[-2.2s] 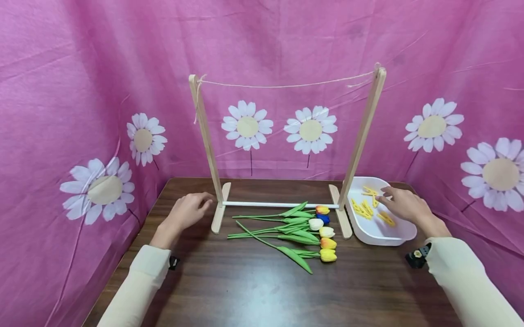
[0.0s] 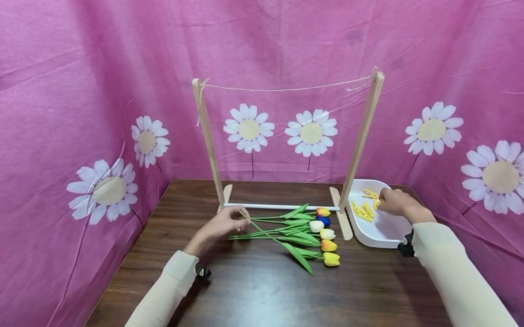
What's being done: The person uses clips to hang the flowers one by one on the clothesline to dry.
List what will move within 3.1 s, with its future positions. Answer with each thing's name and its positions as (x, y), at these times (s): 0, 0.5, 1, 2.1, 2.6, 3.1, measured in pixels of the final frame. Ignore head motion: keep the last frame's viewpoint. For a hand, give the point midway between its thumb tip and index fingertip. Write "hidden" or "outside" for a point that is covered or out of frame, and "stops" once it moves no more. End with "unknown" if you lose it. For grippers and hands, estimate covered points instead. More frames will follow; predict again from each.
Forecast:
yellow tulip: (290, 248) (283, 238) (277, 230) (254, 182) (247, 162) hidden
yellow clothespin: (379, 201) (379, 189) (366, 187) (305, 159) (277, 132) hidden
left hand: (255, 224) (260, 209) (268, 208) (260, 172) (253, 142) unknown
right hand: (390, 206) (384, 190) (367, 191) (309, 162) (279, 130) unknown

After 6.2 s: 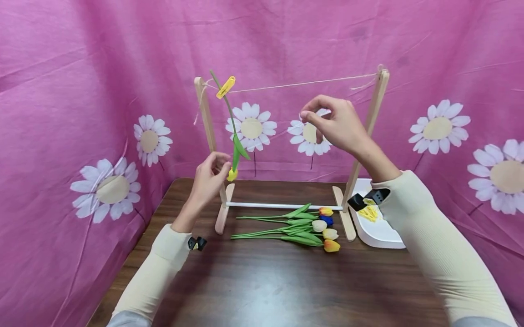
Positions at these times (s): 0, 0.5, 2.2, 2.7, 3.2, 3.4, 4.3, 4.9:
orange tulip: (287, 238) (287, 238) (288, 239) (289, 238) (293, 237) (293, 236) (288, 229) (282, 219)
yellow clothespin: (372, 212) (372, 212) (372, 212) (371, 209) (371, 200) (371, 196) (374, 176) (376, 158)
left hand: (234, 161) (245, 200) (260, 240) (262, 240) (262, 237) (259, 235) (263, 212) (269, 201)
right hand: (307, 112) (339, 140) (378, 208) (376, 210) unknown

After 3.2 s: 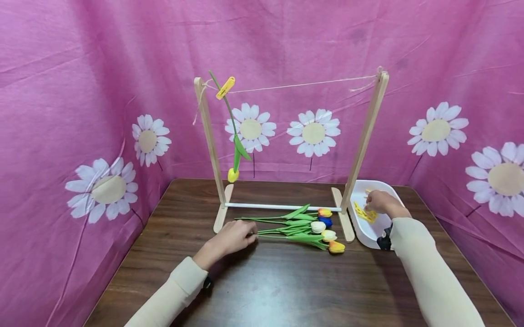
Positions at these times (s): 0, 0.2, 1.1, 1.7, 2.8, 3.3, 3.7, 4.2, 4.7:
orange tulip: (292, 238) (292, 237) (287, 231) (281, 220) (265, 187) (263, 171) (261, 156) (252, 140) (249, 136)
yellow clothespin: (370, 202) (370, 198) (373, 177) (376, 159) (345, 152) (315, 151) (304, 147) (295, 134) (282, 110)
left hand: (261, 238) (258, 236) (262, 213) (268, 202) (272, 172) (270, 151) (268, 135) (261, 117) (257, 112)

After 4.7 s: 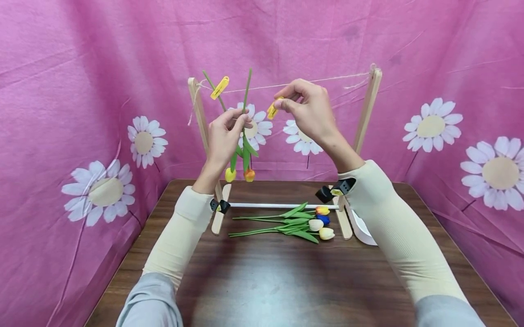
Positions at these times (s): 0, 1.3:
yellow clothespin: (274, 109) (244, 88)
right hand: (280, 97) (250, 74)

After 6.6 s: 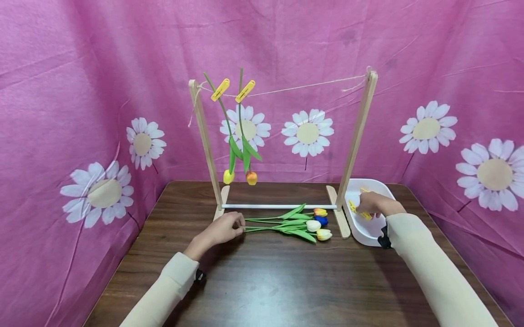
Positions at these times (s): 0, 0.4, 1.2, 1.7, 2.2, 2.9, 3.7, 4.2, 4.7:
cream tulip with a pink tinge: (282, 230) (285, 226) (283, 217) (281, 212) (273, 204) (269, 180) (264, 158) (263, 146) (264, 142)
yellow clothespin: (364, 215) (368, 209) (363, 174) (362, 164) (369, 152) (344, 147) (308, 143) (297, 132) (284, 112)
left hand: (248, 230) (252, 221) (262, 198) (269, 195) (271, 186) (273, 167) (270, 139) (271, 127) (270, 122)
right hand: (370, 214) (369, 205) (368, 175) (366, 166) (371, 153) (346, 148) (312, 143) (303, 128) (292, 101)

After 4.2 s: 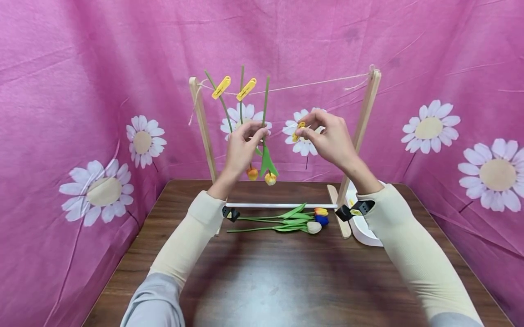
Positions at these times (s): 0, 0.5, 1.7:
yellow clothespin: (299, 131) (286, 111) (267, 88)
left hand: (272, 126) (272, 121) (269, 115)
right hand: (305, 127) (294, 100) (276, 75)

